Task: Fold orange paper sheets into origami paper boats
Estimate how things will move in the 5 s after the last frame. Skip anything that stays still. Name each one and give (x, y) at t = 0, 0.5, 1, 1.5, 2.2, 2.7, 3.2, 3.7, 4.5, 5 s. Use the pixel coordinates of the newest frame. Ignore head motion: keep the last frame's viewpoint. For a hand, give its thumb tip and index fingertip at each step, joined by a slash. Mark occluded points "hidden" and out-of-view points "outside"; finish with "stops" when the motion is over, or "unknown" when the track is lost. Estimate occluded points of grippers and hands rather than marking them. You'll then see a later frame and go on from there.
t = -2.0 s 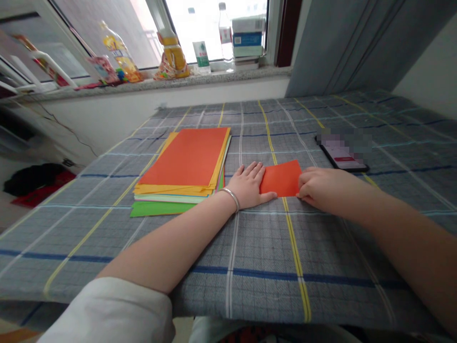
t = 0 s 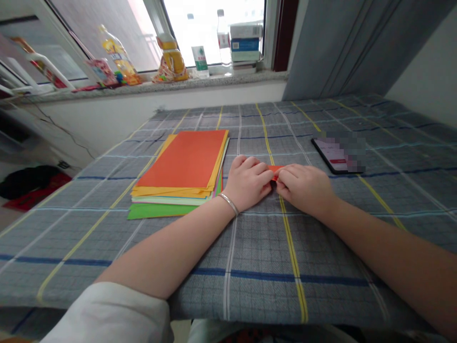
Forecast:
orange paper sheet: (276, 172) (273, 170) (274, 168) (276, 172) (277, 167) (276, 165) (274, 161) (273, 159) (274, 160) (275, 170)
left hand: (270, 179)/(266, 180) (257, 170)/(254, 174) (252, 167)/(252, 165) (273, 177)/(269, 178) (258, 165)/(258, 167) (251, 160)/(251, 160) (244, 154)/(249, 151) (249, 162)/(253, 151) (245, 165)/(246, 157) (252, 164)/(261, 163)
right hand: (281, 178)/(282, 183) (289, 174)/(288, 178) (296, 173)/(293, 176) (287, 175)/(283, 177) (301, 170)/(296, 169) (304, 167)/(300, 165) (304, 155)/(303, 156) (292, 168)/(297, 151) (293, 168)/(299, 142) (298, 171)/(295, 172)

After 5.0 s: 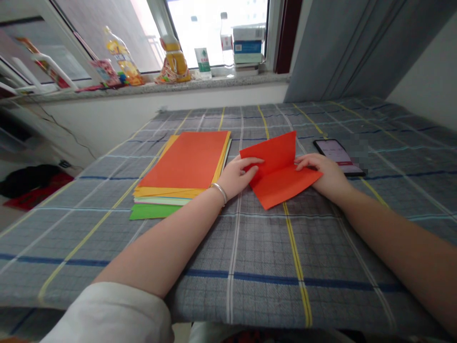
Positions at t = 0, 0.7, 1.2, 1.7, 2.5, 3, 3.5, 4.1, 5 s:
left hand: (255, 166)/(263, 164) (256, 178)/(258, 161) (258, 177)/(261, 160) (256, 177)/(263, 164) (264, 187)/(268, 189) (270, 187)/(264, 162) (273, 196)/(275, 177) (267, 196)/(274, 195) (271, 197)/(276, 194)
right hand: (300, 173)/(297, 174) (294, 200)/(272, 186) (297, 202)/(276, 202) unknown

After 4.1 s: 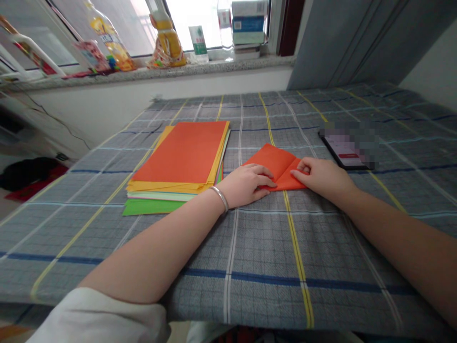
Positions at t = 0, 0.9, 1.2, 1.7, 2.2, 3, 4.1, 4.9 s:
left hand: (268, 190)/(275, 189) (271, 192)/(277, 189) (272, 192)/(278, 188) (270, 183)/(274, 181) (257, 172)/(259, 169) (272, 186)/(276, 180) (269, 187)/(278, 183) (259, 182)/(267, 182)
right hand: (292, 172)/(300, 176) (293, 173)/(300, 175) (293, 173)/(295, 168) (295, 168)/(295, 167) (295, 169)/(291, 168) (295, 169)/(294, 169) (285, 183)/(280, 186) (288, 184)/(271, 185)

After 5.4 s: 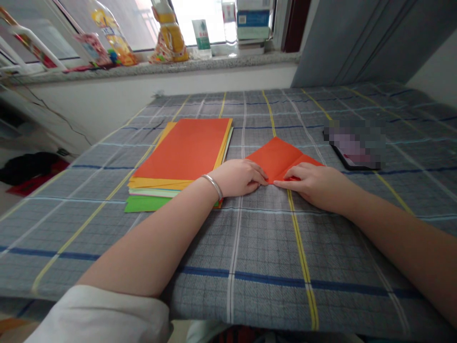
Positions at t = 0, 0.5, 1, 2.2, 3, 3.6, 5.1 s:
left hand: (258, 183)/(266, 187) (265, 187)/(270, 187) (263, 185)/(267, 188) (264, 182)/(268, 185) (279, 203)/(286, 179) (274, 181)/(281, 179) (278, 179)/(282, 179)

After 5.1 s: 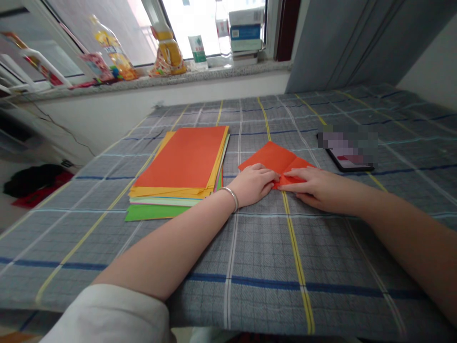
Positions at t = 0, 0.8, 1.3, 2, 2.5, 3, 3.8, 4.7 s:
left hand: (274, 183)/(279, 182) (277, 183)/(284, 170) (278, 183)/(286, 171) (276, 183)/(289, 173) (277, 183)/(289, 173) (277, 183)/(290, 172) (275, 185)/(281, 161) (269, 191)/(274, 183)
right hand: (297, 192)/(278, 191) (297, 192)/(277, 190) (305, 190)/(289, 189) (306, 192)/(292, 192) (317, 190)/(322, 199) (326, 185)/(340, 193) (290, 193)/(280, 187) (292, 192)/(282, 184)

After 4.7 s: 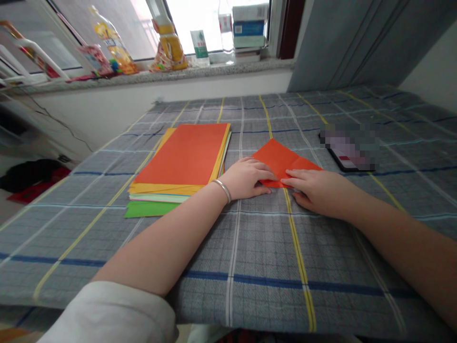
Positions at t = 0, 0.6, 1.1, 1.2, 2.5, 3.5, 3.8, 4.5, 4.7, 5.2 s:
orange paper sheet: (282, 164) (281, 164) (278, 161) (276, 160) (274, 155) (274, 157) (273, 156) (273, 157) (270, 151) (275, 139)
left hand: (271, 189)/(275, 182) (271, 182)/(268, 183) (277, 176)/(272, 177) (273, 174)/(268, 175) (282, 176)/(276, 176) (252, 163)/(253, 162) (248, 162)/(248, 161) (258, 166)/(254, 169) (251, 159)/(247, 163) (257, 144)/(253, 147)
right hand: (293, 191)/(283, 184) (299, 183)/(303, 188) (296, 174)/(294, 177) (302, 172)/(300, 174) (286, 175)/(289, 178) (305, 167)/(303, 171) (306, 168)/(304, 171) (310, 167)/(307, 167) (316, 159)/(313, 156) (307, 154)/(315, 133)

